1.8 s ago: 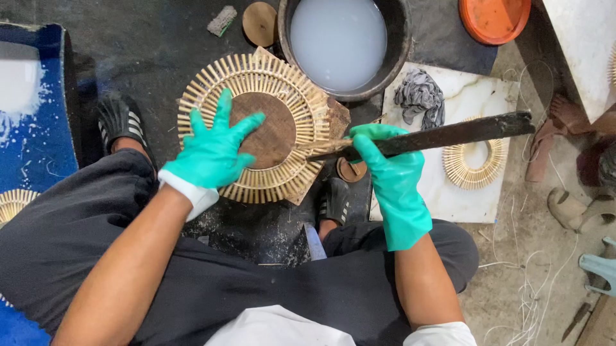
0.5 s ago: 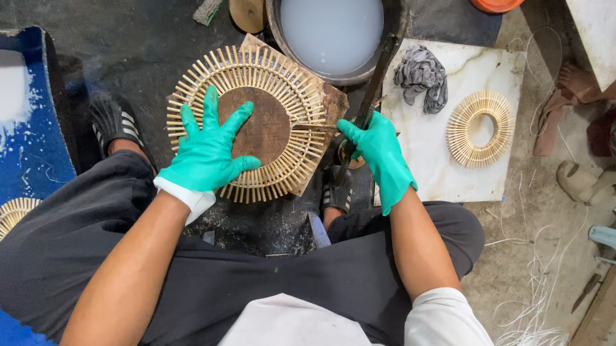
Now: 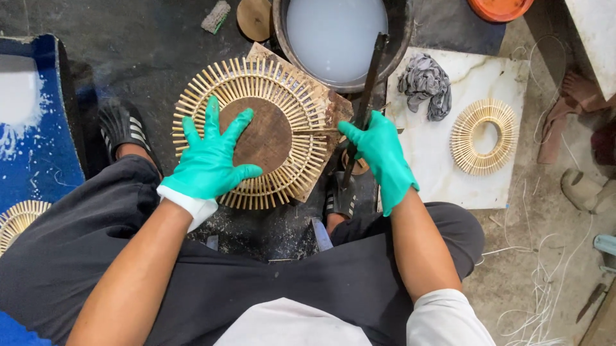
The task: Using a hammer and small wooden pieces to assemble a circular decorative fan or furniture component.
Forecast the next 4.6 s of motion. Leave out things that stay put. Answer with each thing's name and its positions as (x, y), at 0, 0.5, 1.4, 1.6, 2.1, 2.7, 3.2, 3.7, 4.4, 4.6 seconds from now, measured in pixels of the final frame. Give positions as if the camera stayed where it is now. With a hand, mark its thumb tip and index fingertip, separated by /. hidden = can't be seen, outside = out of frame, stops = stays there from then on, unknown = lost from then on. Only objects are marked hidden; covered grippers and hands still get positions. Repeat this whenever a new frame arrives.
bamboo spoke wheel with wooden center disc: (251, 134) (249, 136) (247, 142) (250, 148) (249, 141) (252, 136) (249, 136) (257, 139) stops
long dark metal bar: (364, 108) (377, 101) (374, 115) (362, 126) (369, 121) (367, 128) (382, 235) (371, 248) stops
flat wooden stick: (329, 131) (332, 124) (334, 138) (327, 142) (330, 140) (332, 144) (317, 204) (319, 217) (325, 216) (324, 216)
left hand: (260, 174)/(249, 114) (254, 170)/(235, 113) (269, 177)/(236, 121) (271, 184)/(249, 126) (258, 175)/(244, 120) (258, 173)/(246, 113) (264, 169)/(245, 110) (259, 168)/(244, 111) (259, 172)/(229, 114) (249, 166)/(222, 120)
right hand: (341, 124)/(350, 123) (349, 118)/(358, 120) (346, 132)/(353, 131) (339, 138)/(349, 138) (343, 137)/(351, 137) (346, 143)/(357, 141) (333, 209)/(330, 197) (331, 226)/(331, 213) (337, 227)/(337, 213) (337, 226)/(337, 212)

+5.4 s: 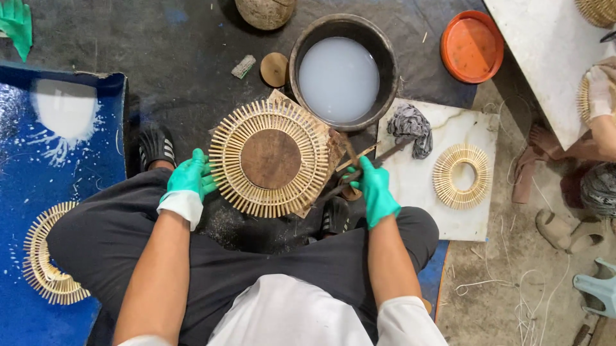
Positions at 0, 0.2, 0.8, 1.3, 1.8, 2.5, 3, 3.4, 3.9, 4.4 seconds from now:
bamboo spoke wheel with wooden center disc: (269, 159) (270, 158) (273, 164) (367, 178) (283, 144) (263, 150) (266, 157) (263, 152) stops
long dark metal bar: (368, 166) (357, 155) (322, 149) (368, 172) (421, 197) (349, 209) (326, 186) (353, 221) (330, 238) (332, 228)
flat wooden stick: (351, 154) hidden hidden hidden (333, 175) stops
left hand: (197, 150)/(209, 156) (204, 150)/(211, 158) (204, 144)/(226, 147) (366, 188)/(366, 157) (286, 151)/(281, 142) (282, 176)/(273, 123) (288, 184)/(276, 127) (286, 170)/(285, 131) (285, 177)/(287, 132) (280, 181)/(288, 137)
right hand: (363, 156)/(356, 162) (346, 153)/(338, 158) (308, 159)/(308, 157) (377, 165)/(364, 160) (444, 188)/(414, 165) (350, 188)/(358, 173) (319, 165)/(335, 153) (355, 199)/(353, 184) (333, 214)/(331, 200) (332, 208)/(330, 195)

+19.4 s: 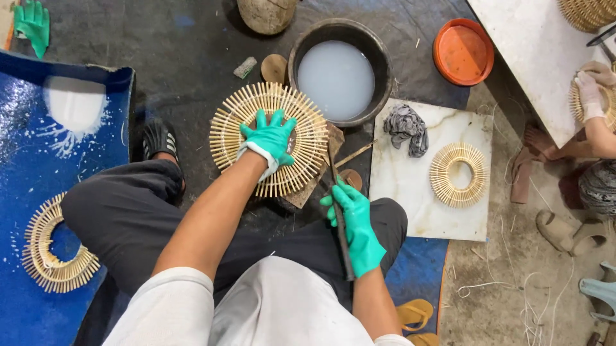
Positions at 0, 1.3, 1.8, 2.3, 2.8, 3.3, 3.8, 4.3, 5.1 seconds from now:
left hand: (291, 166)/(294, 122) (292, 163)/(288, 119) (294, 163)/(293, 123) (289, 168)/(291, 120) (292, 165)/(294, 126) (284, 172)/(292, 124) (287, 170)/(291, 122) (296, 161)/(281, 115) (279, 174)/(291, 125)

